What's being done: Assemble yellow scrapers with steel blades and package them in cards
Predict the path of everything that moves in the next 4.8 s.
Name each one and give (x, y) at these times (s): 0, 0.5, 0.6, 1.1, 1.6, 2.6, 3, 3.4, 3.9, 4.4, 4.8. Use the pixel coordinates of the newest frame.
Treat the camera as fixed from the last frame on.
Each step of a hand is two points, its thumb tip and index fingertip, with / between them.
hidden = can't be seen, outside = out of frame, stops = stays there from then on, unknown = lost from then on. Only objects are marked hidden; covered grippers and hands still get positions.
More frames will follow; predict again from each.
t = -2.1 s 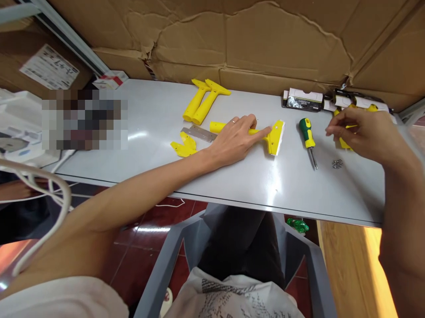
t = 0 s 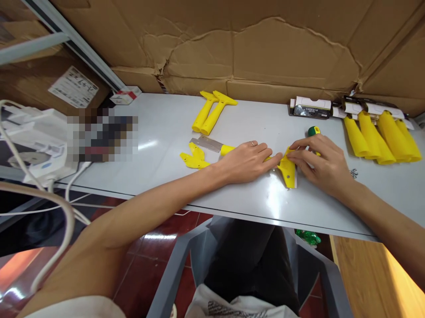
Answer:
yellow scraper with steel blade: (264, 159) (265, 157) (265, 156) (266, 156) (266, 157) (251, 153) (251, 157) stops
small metal screw: hidden hidden hidden hidden hidden hidden hidden (341, 166) (305, 158) (283, 173) (283, 173)
left hand: (272, 161)/(280, 154) (278, 161)/(285, 152) (278, 162)/(286, 152) (276, 161)/(287, 153) (276, 161)/(288, 154) (280, 158)/(283, 155) (279, 162)/(281, 160) (281, 165)/(282, 164) (281, 169)/(277, 169) (283, 172)/(272, 171) (282, 175)/(271, 173)
right hand: (293, 156)/(290, 160) (291, 159)/(294, 156) (292, 159)/(296, 156) (295, 159)/(303, 141) (293, 160)/(297, 156) (349, 137)/(338, 140) (357, 183)/(351, 169) (340, 171)/(343, 160) (304, 163)/(305, 160) (290, 172)/(288, 178) (286, 173)/(287, 177)

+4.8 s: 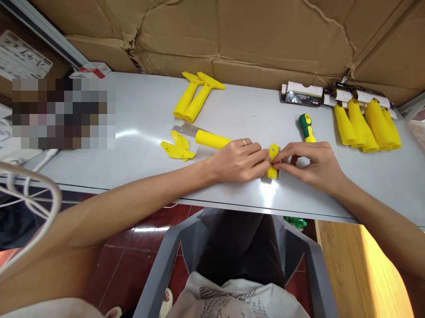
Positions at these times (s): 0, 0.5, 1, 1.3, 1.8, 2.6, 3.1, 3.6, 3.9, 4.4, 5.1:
yellow scraper with steel blade: (239, 149) (241, 149) (242, 149) (241, 148) (238, 148) (239, 145) (243, 142) (241, 160) (242, 161) (240, 162) (235, 159)
green and yellow screwdriver: (309, 135) (309, 135) (309, 135) (309, 135) (309, 135) (316, 136) (327, 121) (330, 122) (327, 125) (320, 128) (276, 100)
left hand: (271, 165)/(259, 164) (271, 160)/(263, 163) (269, 161)/(264, 165) (269, 162)/(262, 164) (272, 161)/(271, 160) (265, 152)/(267, 158) (267, 140)/(263, 137) (267, 153)/(264, 143) (267, 153)/(264, 144) (263, 150)/(264, 145) (260, 150)/(257, 142)
right hand: (275, 163)/(276, 167) (278, 166)/(279, 165) (279, 165)/(275, 168) (279, 165)/(274, 169) (283, 162)/(279, 169) (310, 121)/(306, 108) (337, 102)/(352, 96) (328, 127)/(393, 99) (317, 131)/(386, 101) (297, 141)/(389, 107) (283, 115)/(293, 51)

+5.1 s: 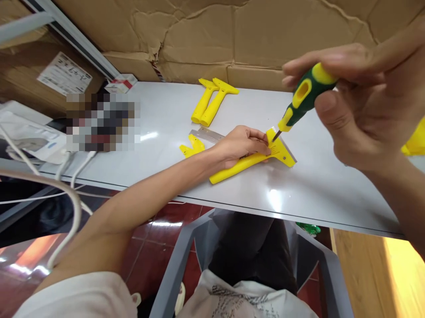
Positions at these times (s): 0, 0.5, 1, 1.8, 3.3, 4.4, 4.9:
green and yellow screwdriver: (297, 107) (308, 107) (301, 111) (290, 112) (302, 110) (293, 122) (298, 114)
right hand: (304, 122)/(319, 59) (305, 116)/(322, 64) (325, 100)/(308, 61) (288, 117)/(301, 78) (305, 104)/(292, 70) (295, 125)/(281, 82) (312, 116)/(298, 70)

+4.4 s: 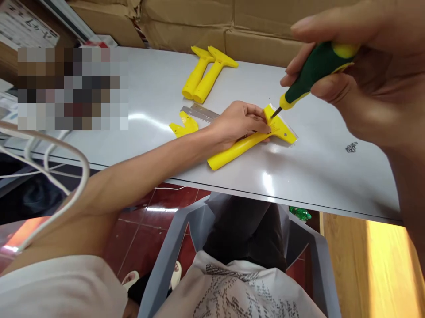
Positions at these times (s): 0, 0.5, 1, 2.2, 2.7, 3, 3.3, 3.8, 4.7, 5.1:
yellow scraper with steel blade: (248, 144) (248, 146) (245, 145) (247, 144) (250, 149) (247, 147) (248, 144) (249, 142) (269, 130) (263, 119)
green and yellow screwdriver: (307, 81) (315, 67) (314, 80) (326, 65) (325, 57) (324, 52) (344, 48) (313, 122) stops
left hand: (275, 131)/(273, 123) (276, 135)/(273, 121) (277, 134)/(270, 119) (277, 134)/(272, 124) (279, 133)/(274, 125) (276, 128)/(272, 124) (277, 120)/(273, 122) (275, 115)/(272, 119) (266, 97)/(256, 90) (252, 73)/(251, 73)
right hand: (307, 88)/(297, 19) (334, 68)/outside (312, 97)/(330, 34) (305, 83)/(295, 45) unknown

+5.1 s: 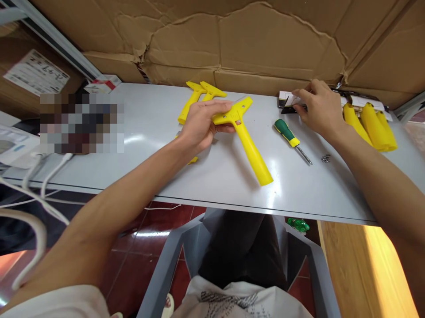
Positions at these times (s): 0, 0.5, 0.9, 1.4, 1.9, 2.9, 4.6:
yellow scraper with steel blade: (247, 140) (250, 130) (251, 131) (251, 132) (250, 114) (248, 101) (245, 100)
black and white packaging card: (297, 104) (302, 106) (308, 105) (306, 104) (307, 95) (315, 110) (291, 107)
left hand: (235, 106)/(234, 106) (230, 105)/(227, 103) (227, 107)/(227, 106) (229, 109)/(227, 107) (220, 101)/(221, 96) (219, 93)/(218, 88) (221, 89)/(214, 91)
right hand: (293, 106)/(290, 98) (287, 105)/(290, 102) (297, 105)/(295, 102) (301, 101)/(301, 98) (326, 75)/(310, 81) (330, 97)/(327, 100) (287, 119)/(290, 98)

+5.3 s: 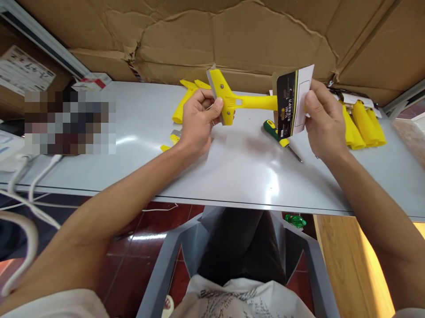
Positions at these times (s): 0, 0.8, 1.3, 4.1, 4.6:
yellow scraper with steel blade: (251, 102) (258, 108) (266, 126) hidden (363, 119)
black and white packaging card: (294, 102) (271, 113) (251, 111) hidden (357, 92)
left hand: (225, 99)/(218, 100) (232, 101)/(222, 100) (243, 116)/(237, 111) (250, 134)/(254, 123) (207, 109)/(197, 100)
right hand: (305, 99)/(292, 75) (273, 123)/(277, 112) (269, 132)/(262, 117) unknown

